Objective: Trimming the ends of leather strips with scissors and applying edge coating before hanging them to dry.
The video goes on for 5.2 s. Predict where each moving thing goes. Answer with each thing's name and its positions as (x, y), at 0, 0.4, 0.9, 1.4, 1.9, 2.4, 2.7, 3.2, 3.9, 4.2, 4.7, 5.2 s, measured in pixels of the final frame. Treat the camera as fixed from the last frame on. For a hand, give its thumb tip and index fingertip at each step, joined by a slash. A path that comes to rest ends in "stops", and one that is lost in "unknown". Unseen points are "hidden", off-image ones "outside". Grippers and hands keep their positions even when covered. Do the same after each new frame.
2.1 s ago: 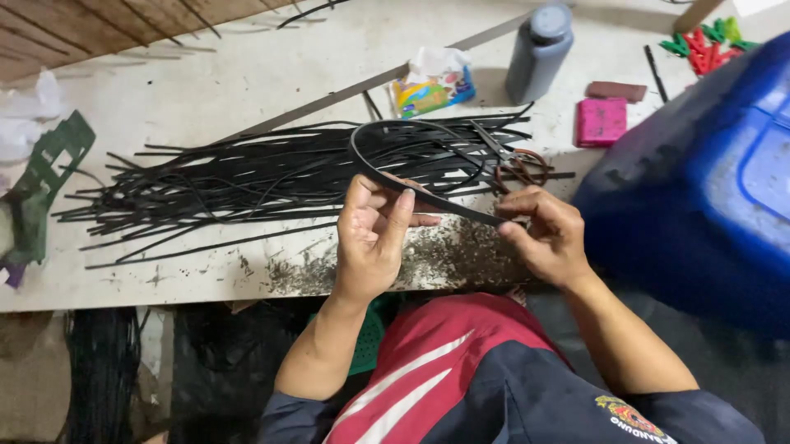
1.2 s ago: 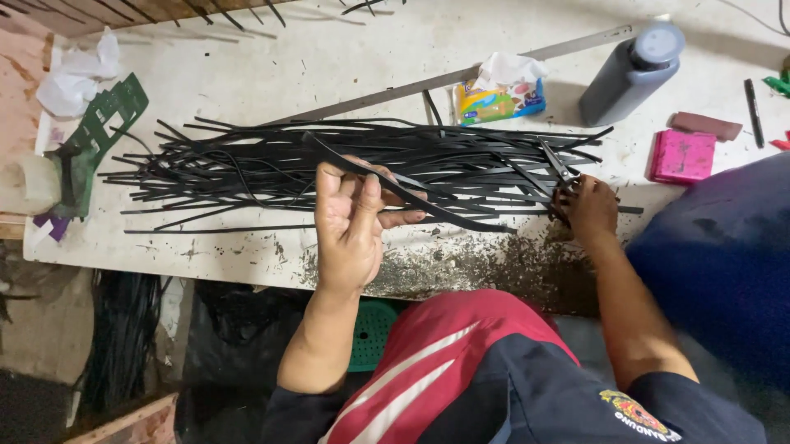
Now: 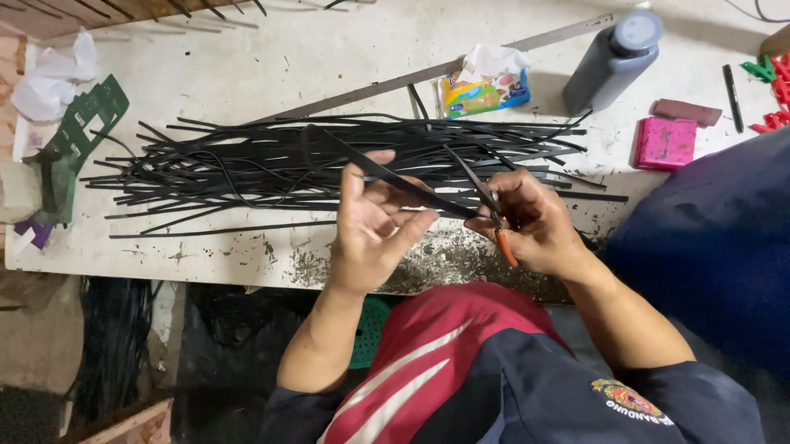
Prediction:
orange-handled scissors: (496, 215) (516, 203) (513, 225) (508, 223) (507, 223) (505, 221) (504, 222) (505, 219) (502, 223) (511, 220) (502, 222) (492, 222)
left hand: (432, 220)/(391, 159) (428, 215)/(391, 160) (424, 210)/(389, 154) (421, 206)/(389, 152) (421, 208)/(390, 153) (423, 208)/(393, 156) (425, 211)/(396, 155) (431, 212)/(399, 156) (438, 217)/(405, 158) (435, 216)/(400, 154) (428, 210)/(405, 155) (430, 215)/(408, 157)
right hand: (477, 234)/(485, 197) (490, 230)/(507, 190) (493, 256)/(502, 207) (490, 254)/(497, 209) (488, 246)/(498, 206) (489, 248)/(497, 206) (485, 247)/(494, 204) (486, 244)/(496, 206) (481, 248)/(490, 208) (488, 245)/(499, 205) (482, 246)/(489, 210) (473, 247)/(482, 207)

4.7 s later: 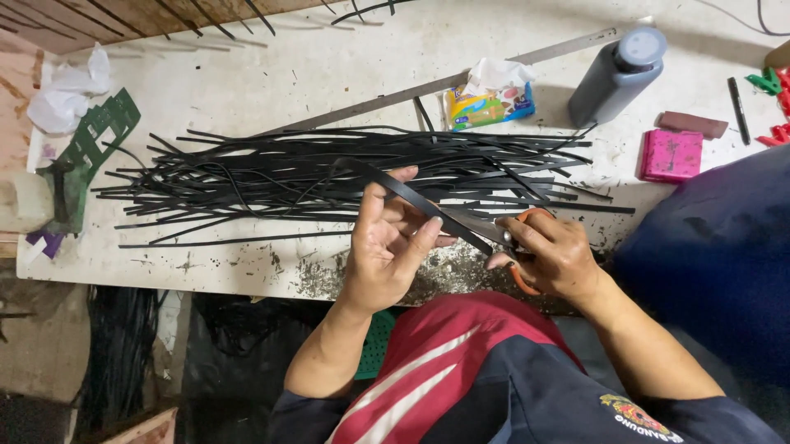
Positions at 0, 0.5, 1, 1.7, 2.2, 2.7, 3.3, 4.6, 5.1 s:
left hand: (434, 226)/(411, 172) (436, 230)/(414, 174) (436, 229)/(417, 171) (436, 232)/(419, 171) (436, 230)/(420, 170) (438, 228)/(420, 170) (440, 233)/(423, 172) (437, 229)/(425, 174) (439, 231)/(429, 176)

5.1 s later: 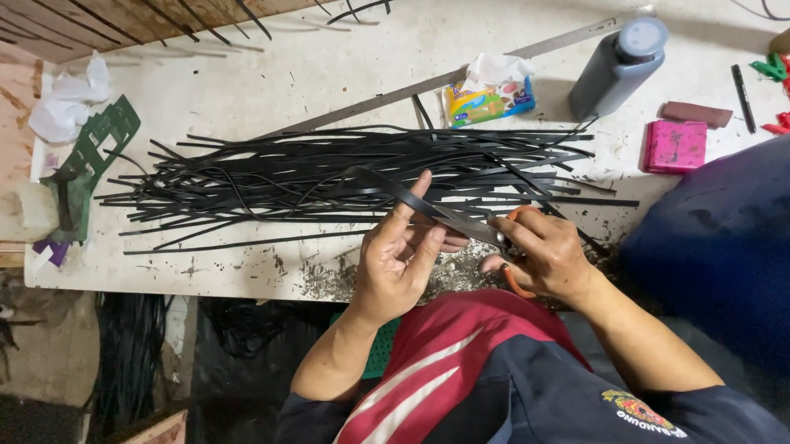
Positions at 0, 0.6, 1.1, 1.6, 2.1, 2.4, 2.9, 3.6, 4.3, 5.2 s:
black leather strip: (405, 196) (405, 200) (405, 200) (408, 202) (410, 203) (409, 204) (410, 207) (415, 214) (389, 211) (389, 215)
orange-handled scissors: (499, 237) (499, 239) (501, 239) (498, 237) (499, 238) (500, 238) (498, 241) (501, 232) (524, 224) (507, 238)
left hand: (440, 233)/(428, 178) (435, 234)/(428, 179) (435, 234)/(425, 182) (438, 235)/(430, 181) (440, 236)/(434, 184) (437, 234)/(432, 184) (439, 236)/(436, 189) (446, 235)/(449, 215) (403, 218)/(396, 200) (424, 230)/(422, 195)
right hand: (479, 262)/(486, 222) (480, 267)/(485, 225) (482, 266)/(489, 226) (478, 268)/(485, 223) (481, 262)/(487, 225) (480, 264)/(488, 223) (481, 265)/(487, 228) (485, 242)/(489, 219) (515, 249)/(514, 210) (488, 264)/(495, 225)

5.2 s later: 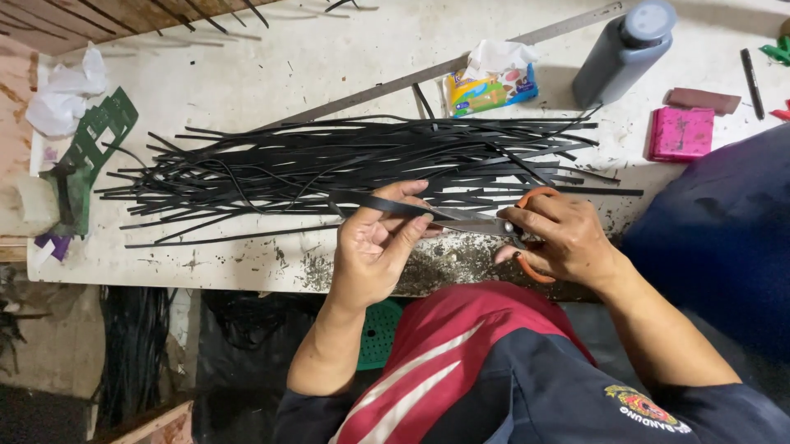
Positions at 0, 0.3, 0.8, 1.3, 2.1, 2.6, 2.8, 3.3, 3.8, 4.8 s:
black leather strip: (389, 206) (390, 203) (394, 203) (396, 205) (398, 206) (401, 206) stops
left hand: (425, 220)/(423, 185) (429, 219)/(425, 184) (433, 223)/(429, 183) (433, 225)/(429, 181) (436, 228)/(433, 184) (439, 233)/(436, 183) (439, 235)/(435, 185) (443, 235)/(438, 185) (444, 235)/(439, 186) (458, 240)/(428, 162)

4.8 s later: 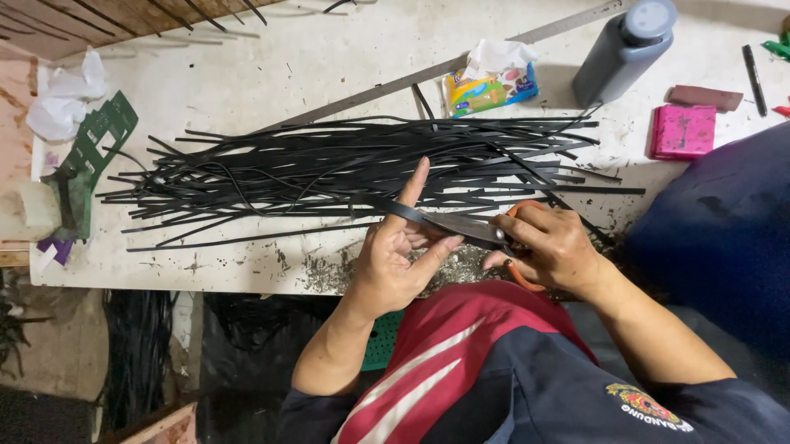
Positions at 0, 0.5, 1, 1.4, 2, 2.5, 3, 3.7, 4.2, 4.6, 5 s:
orange-handled scissors: (499, 234) (500, 237) (508, 237) (506, 239) (513, 233) (520, 233) (520, 237) (518, 236) (528, 229) (510, 236) (526, 233)
left hand: (457, 242)/(426, 165) (457, 248)/(426, 167) (459, 248)/(426, 165) (458, 241)/(424, 161) (459, 244)/(419, 155) (447, 239)/(409, 159) (448, 241)/(409, 163) (451, 242)/(413, 158) (455, 239)/(418, 160) (456, 238)/(422, 160) (423, 226)/(387, 152)
right hand: (479, 260)/(485, 222) (482, 269)/(485, 226) (483, 261)/(486, 224) (487, 256)/(483, 230) (500, 261)/(493, 220) (503, 261)/(509, 222) (497, 263)/(506, 226) (498, 267)/(507, 223) (511, 257)/(516, 221) (494, 257)/(492, 230) (522, 258)/(516, 225)

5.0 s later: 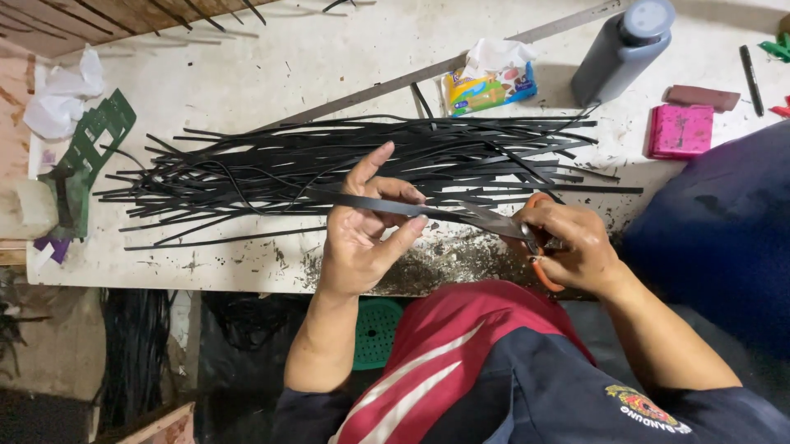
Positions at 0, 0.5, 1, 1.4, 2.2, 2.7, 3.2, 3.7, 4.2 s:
black leather strip: (389, 206) (384, 207) (385, 209) (388, 210) (393, 216) (404, 216) (389, 208) stops
left hand: (422, 224)/(386, 149) (425, 227)/(394, 154) (426, 229)/(402, 157) (430, 230)/(408, 158) (441, 239)/(424, 167) (458, 240)/(446, 171) (437, 229)/(422, 167) (441, 231)/(426, 170) (440, 234)/(427, 172)
right hand: (521, 256)/(515, 223) (513, 248)/(524, 205) (504, 249)/(511, 215) (502, 246)/(511, 214) (493, 252)/(500, 215) (499, 256)/(496, 212) (509, 254)/(514, 208) (501, 252)/(509, 214) (497, 254)/(507, 218)

